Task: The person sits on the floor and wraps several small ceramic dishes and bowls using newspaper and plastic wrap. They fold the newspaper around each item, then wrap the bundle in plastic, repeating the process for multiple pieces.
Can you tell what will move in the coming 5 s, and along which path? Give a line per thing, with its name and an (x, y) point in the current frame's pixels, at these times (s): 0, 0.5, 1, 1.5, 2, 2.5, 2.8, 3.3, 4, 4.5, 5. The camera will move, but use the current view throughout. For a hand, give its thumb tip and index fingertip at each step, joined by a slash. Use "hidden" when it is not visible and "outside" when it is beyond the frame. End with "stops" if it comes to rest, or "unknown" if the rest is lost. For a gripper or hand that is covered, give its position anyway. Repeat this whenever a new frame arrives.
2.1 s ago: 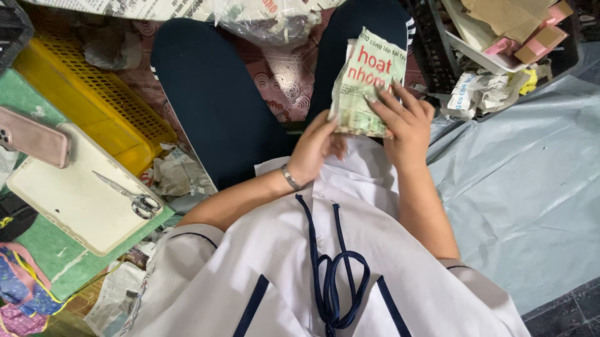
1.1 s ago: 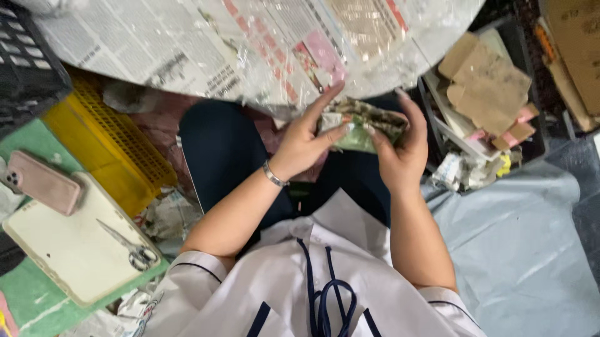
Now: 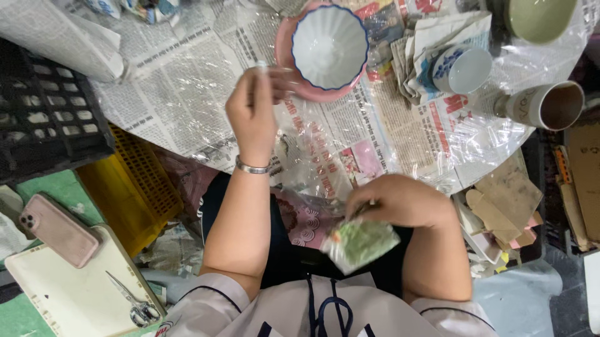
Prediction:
green printed newspaper piece: (361, 243) (391, 1) hidden hidden hidden hidden hidden hidden hidden hidden hidden
left hand: (268, 74)/(283, 76) (246, 66)/(262, 59) (298, 78)/(298, 75) (321, 92)/(313, 67) (323, 94)/(314, 66) (330, 99)/(315, 68) (365, 93)/(360, 70) (355, 89)/(346, 74) (269, 68)/(279, 59) (258, 60)/(268, 55) (253, 59)/(253, 58)
right hand: (362, 216)/(352, 206) (382, 106)/(409, 71) (309, 174)/(309, 142) (326, 169)/(326, 144) (328, 163)/(332, 138) (356, 132)/(358, 112) (390, 103)/(399, 80) (352, 108)/(362, 71) (301, 26)/outside (291, 10)/outside outside

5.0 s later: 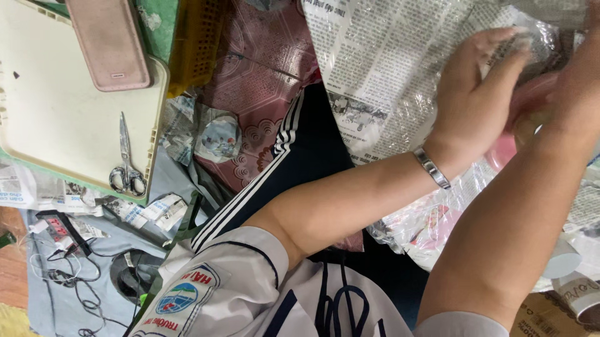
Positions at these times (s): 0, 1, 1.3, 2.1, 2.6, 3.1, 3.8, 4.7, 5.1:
small brown bowl with white inside: hidden hidden hidden hidden (447, 80) (479, 103) (532, 141) (577, 127) outside
crumpled newspaper sheet: (553, 19) (565, 64) (566, 75) (549, 194) (587, 204) (508, 78) (517, 82) (494, 65) (471, 53)
left hand: (521, 53)/(504, 44) (514, 38)/(506, 25) (511, 43)/(497, 28) (557, 59)/(512, 24) (577, 204)/outside (457, 37)/(467, 37) (434, 35)/(444, 10) (431, 21)/(446, 12) (414, 33)/(410, 2)
right hand: (575, 25)/(575, 24) (592, 97)/(579, 96) outside/(588, 122) outside outside (449, 135)/(480, 115) (555, 163)/(549, 138) (528, 148)/(551, 143) (458, 129)/(474, 110)

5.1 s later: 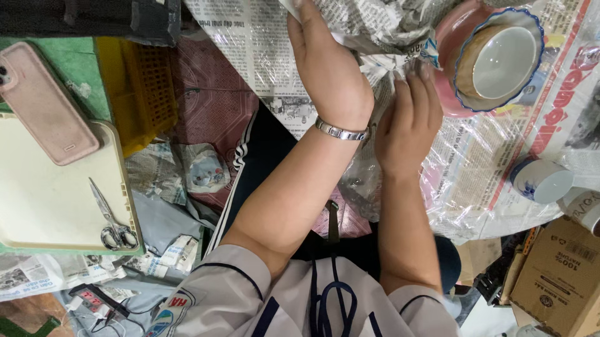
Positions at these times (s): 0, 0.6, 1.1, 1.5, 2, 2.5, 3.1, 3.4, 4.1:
pink plate: (448, 61) (467, 58) (518, 93) (555, 106) (576, 107) (566, 116) hidden hidden hidden
white scalloped bowl with blue rim: (500, 59) (517, 62) (562, 106) (582, 126) (588, 129) (596, 129) hidden hidden hidden
crumpled newspaper sheet: (380, 28) (387, 30) (394, 41) (396, 41) (396, 43) (436, 64) (484, 160) (457, 171) (405, 141)
left hand: (321, 29)/(308, 3) (326, 36)/outside (340, 38)/outside (327, 10)/outside (329, 16)/outside (414, 33)/(425, 29) (470, 144)/(479, 132) (461, 159)/(467, 143) (414, 136)/(397, 130)
right hand: (399, 100)/(403, 79) (425, 84)/(425, 64) (478, 114)/(479, 92) (506, 120)/(511, 99) (529, 117)/(533, 96) (478, 143)/(511, 122) (473, 180)/(489, 152) (447, 177)/(468, 152) (422, 140)/(415, 148)

